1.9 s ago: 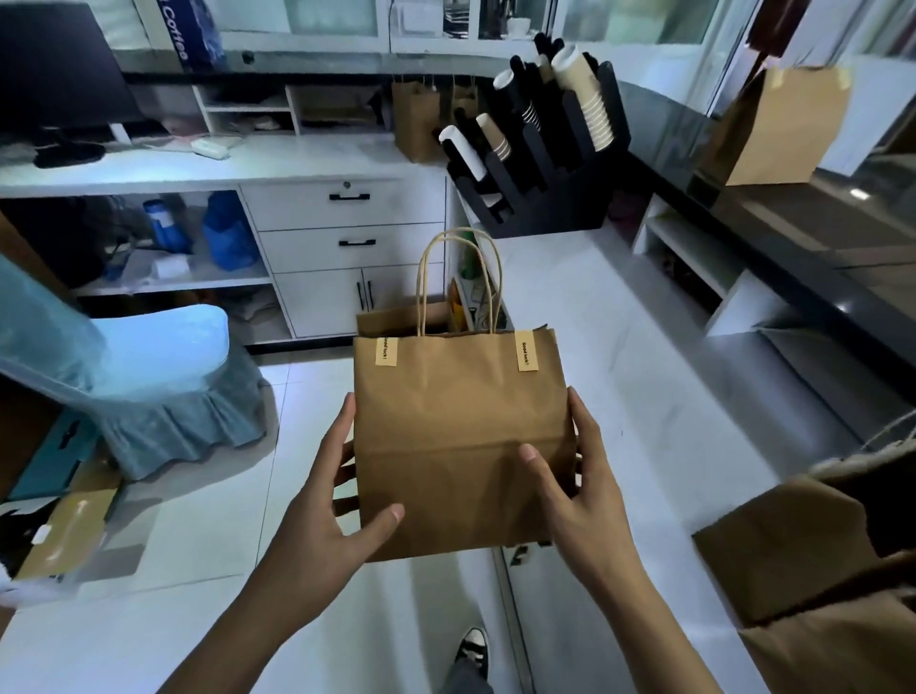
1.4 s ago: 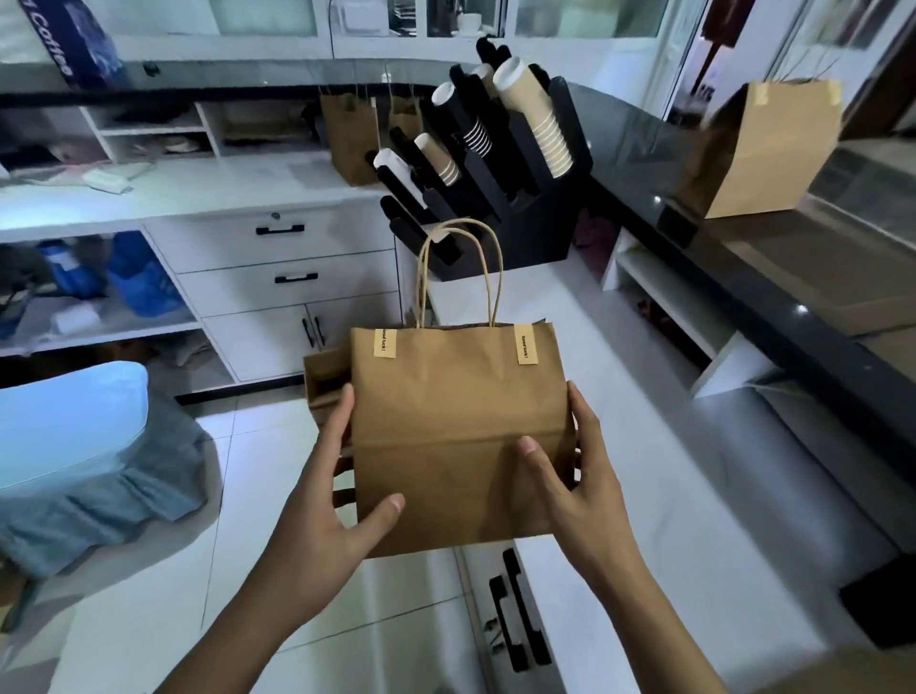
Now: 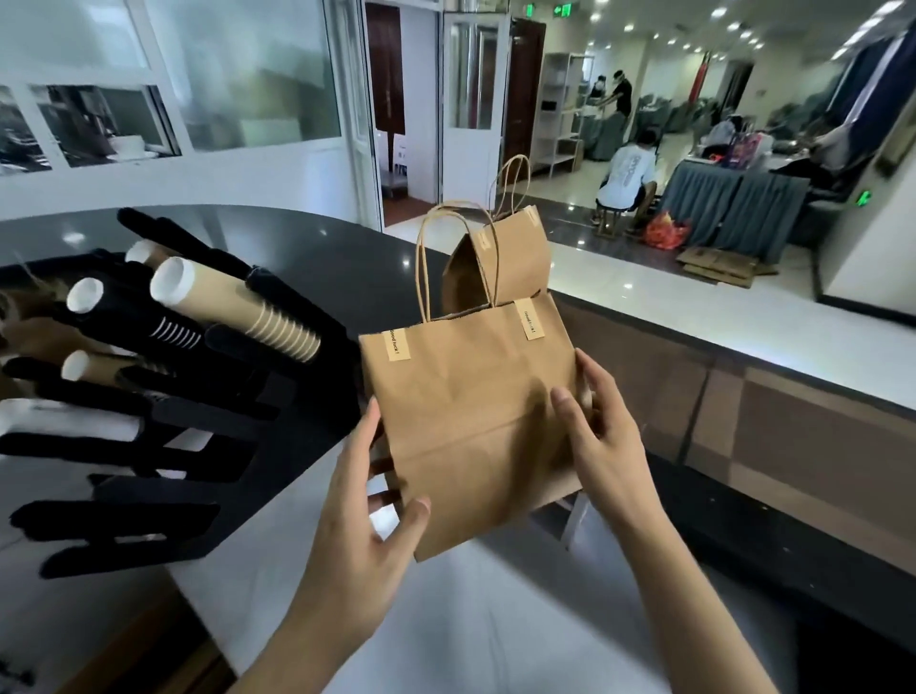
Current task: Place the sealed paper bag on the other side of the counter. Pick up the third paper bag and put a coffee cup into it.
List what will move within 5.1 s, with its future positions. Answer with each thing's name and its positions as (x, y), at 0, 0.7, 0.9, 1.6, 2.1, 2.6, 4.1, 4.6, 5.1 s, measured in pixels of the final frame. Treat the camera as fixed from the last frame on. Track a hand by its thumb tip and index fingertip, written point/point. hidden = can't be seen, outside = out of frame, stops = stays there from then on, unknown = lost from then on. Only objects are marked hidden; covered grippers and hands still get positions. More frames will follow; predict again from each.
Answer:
brown paper bag sealed with stickers: (475, 419) (544, 344) (548, 335) (562, 301) (559, 298) (566, 315) (566, 315) hidden hidden
left hand: (423, 495)/(387, 401) (533, 406)/(512, 328) (546, 394)/(520, 321) (581, 357)/(548, 293) (579, 362)/(552, 300) (586, 389)/(575, 334) outside outside outside
right hand: (562, 384)/(577, 344) (607, 319)/(618, 306) (603, 318)/(618, 302) (584, 325)/(593, 306) (581, 322)/(594, 305) (622, 347)/(638, 326) outside outside outside

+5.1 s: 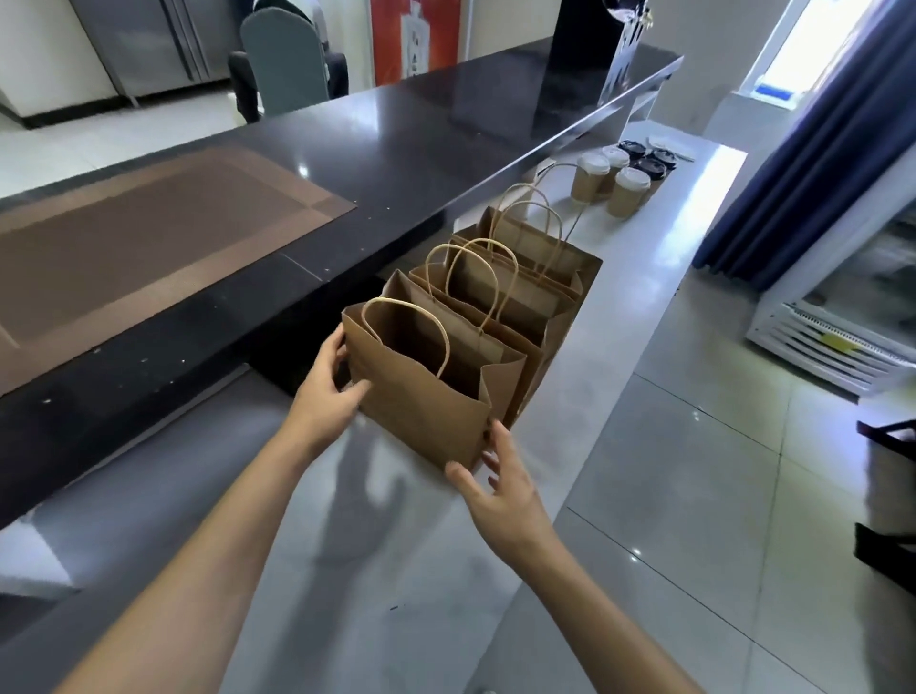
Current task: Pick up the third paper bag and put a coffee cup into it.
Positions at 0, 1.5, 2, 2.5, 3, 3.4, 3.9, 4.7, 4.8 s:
open brown paper bag: (426, 379) (531, 434) (784, 464) (908, 439) (852, 304) (827, 251) (826, 214) (801, 172) (791, 166)
left hand: (373, 380)/(342, 324) (472, 466)/(406, 360) (730, 486)/(723, 381) (890, 452)/(882, 360) (813, 306)/(823, 237) (788, 252)/(801, 191) (802, 212)/(812, 161) (778, 173)/(777, 129) (770, 170)/(766, 127)
right hand: (447, 461)/(490, 413) (619, 480)/(686, 406) (883, 490)/outside outside (909, 318)/outside (877, 262)/outside (867, 215)/(889, 195) (831, 166)/(841, 149) (820, 159)/(828, 144)

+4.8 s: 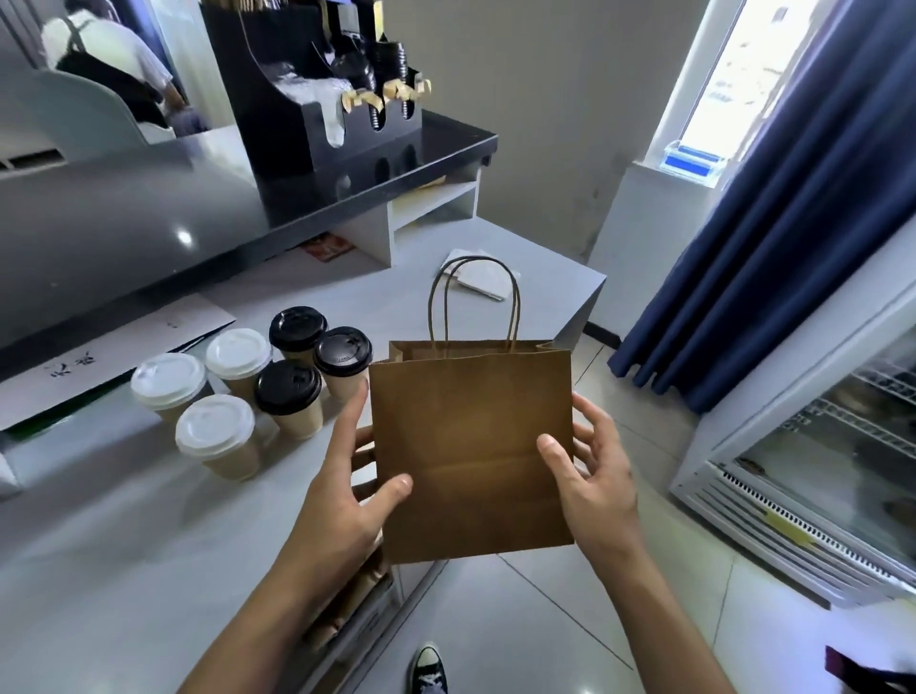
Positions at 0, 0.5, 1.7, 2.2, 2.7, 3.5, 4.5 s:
open brown paper bag: (474, 452) (438, 382) (377, 394) (371, 390) (366, 396) (338, 399) (339, 391)
left hand: (403, 477)/(371, 385) (380, 409)/(347, 349) (306, 437)/(283, 419) (279, 420)/(273, 398) (335, 420)/(303, 401) (337, 441)/(255, 396) (352, 452)/(262, 392)
right hand: (545, 435)/(568, 394) (506, 349)/(508, 340) (420, 336)/(426, 364) (411, 319)/(406, 314) (400, 335)/(384, 329) (380, 337)/(365, 325) (352, 370)/(342, 332)

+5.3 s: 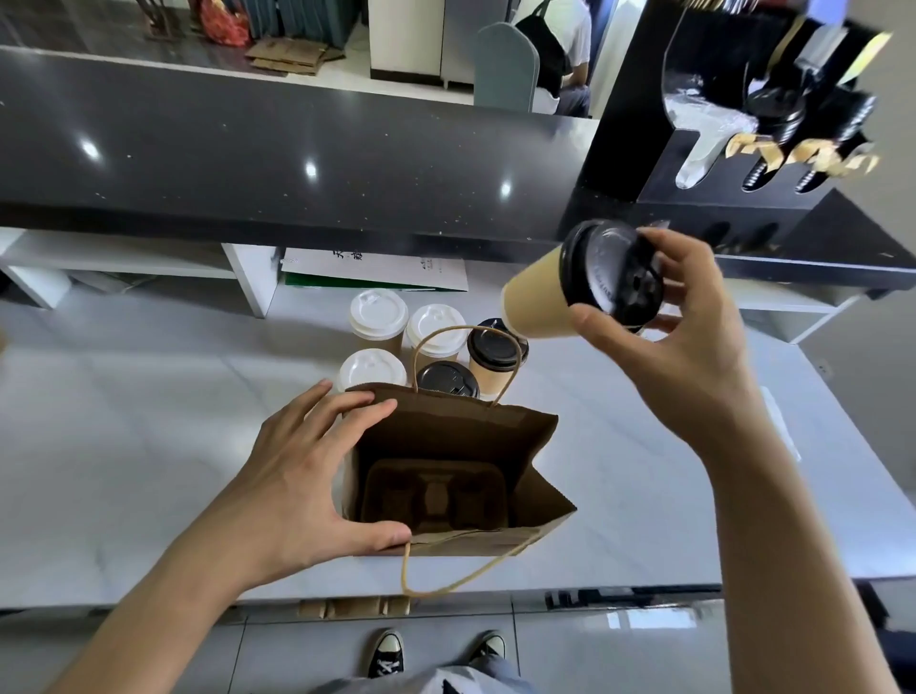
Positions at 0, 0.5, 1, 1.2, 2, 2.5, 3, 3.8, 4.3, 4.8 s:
open brown paper bag: (455, 475) (450, 495) (429, 484) (433, 477) (443, 469) (448, 470) (440, 473) (455, 461) stops
paper coffee cup with black lid: (580, 283) (447, 378) (417, 454) (405, 469) (384, 484) (382, 484) (398, 484) stops
left hand: (409, 540)/(399, 396) (410, 535)/(384, 373) (409, 543)/(376, 370) (412, 542)/(375, 368) (406, 541)/(380, 373) (407, 538)/(385, 375) (409, 534)/(392, 380) (410, 531)/(395, 385) (401, 512)/(395, 388) (400, 509)/(398, 404)
right hand: (578, 309)/(637, 235) (484, 426)/(490, 307) (418, 506)/(405, 390) (406, 514)/(394, 420) (397, 512)/(390, 440) (392, 515)/(385, 436) (429, 444)/(430, 423) (521, 342)/(523, 329) (479, 358)/(511, 294) (488, 368)/(512, 309)

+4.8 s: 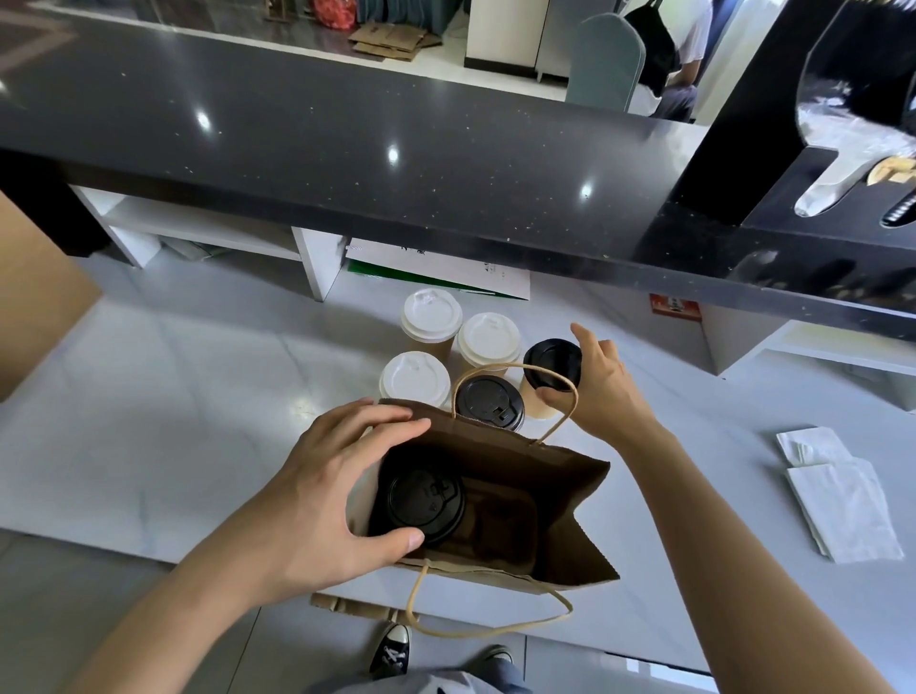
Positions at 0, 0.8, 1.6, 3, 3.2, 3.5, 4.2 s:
open brown paper bag: (487, 498) (482, 516) (478, 548) (478, 516) stops
paper coffee cup with black lid: (551, 375) (655, 389) (530, 485) (503, 513) (504, 514) (498, 511) (501, 524)
left hand: (418, 542)/(433, 427) (421, 570)/(439, 431) (424, 576)/(440, 432) (422, 588)/(437, 417) stops
right hand: (537, 392)/(574, 330) (649, 398)/(714, 337) (563, 522)/(586, 384) (502, 550)/(501, 458) (505, 552)/(503, 461) (506, 555)/(500, 459) (521, 505)/(521, 448)

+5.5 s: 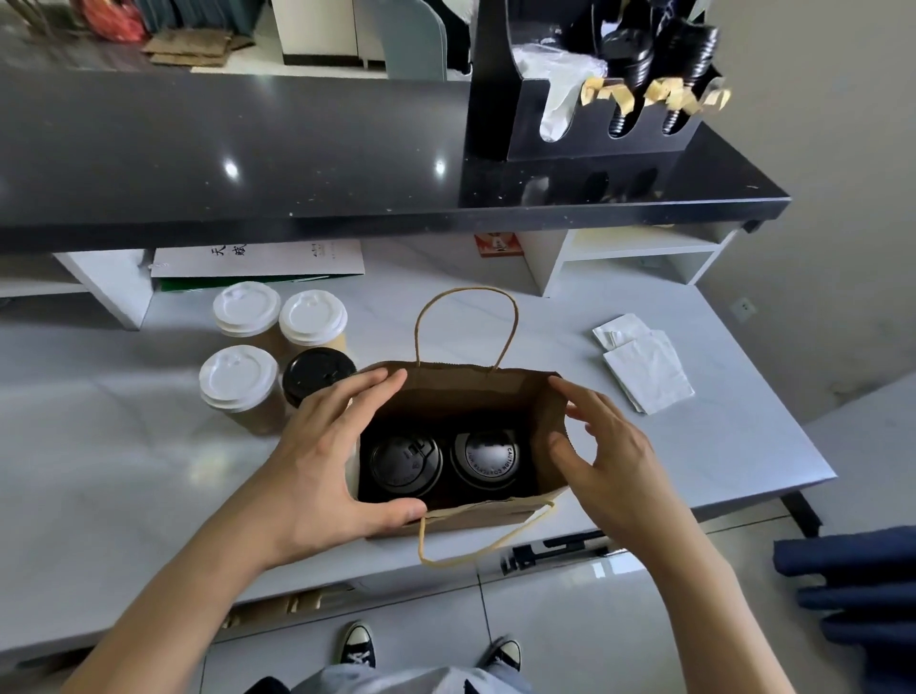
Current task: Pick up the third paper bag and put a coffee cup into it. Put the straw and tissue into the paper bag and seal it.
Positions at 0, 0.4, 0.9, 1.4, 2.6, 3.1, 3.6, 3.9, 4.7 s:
open brown paper bag: (458, 449) (568, 436) (600, 404) (581, 355) (582, 310) (582, 310) hidden hidden hidden
paper coffee cup with black lid: (405, 464) (556, 446) (595, 406) (568, 348) (587, 310) hidden hidden hidden hidden
paper coffee cup with black lid: (485, 458) (602, 439) (638, 407) (617, 352) (636, 300) hidden hidden hidden hidden
left hand: (421, 520)/(407, 372) (559, 497)/(529, 362) (598, 448)/(569, 334) (577, 388)/(549, 291) (576, 281)/(552, 250) (642, 137)/(629, 109) outside outside outside
right hand: (555, 431)/(550, 377) (658, 415)/(647, 363) (684, 380)/(672, 334) (658, 333)/(647, 292) (665, 264)/(656, 237) (680, 148)/(676, 115) (655, 5)/(655, 2) outside outside

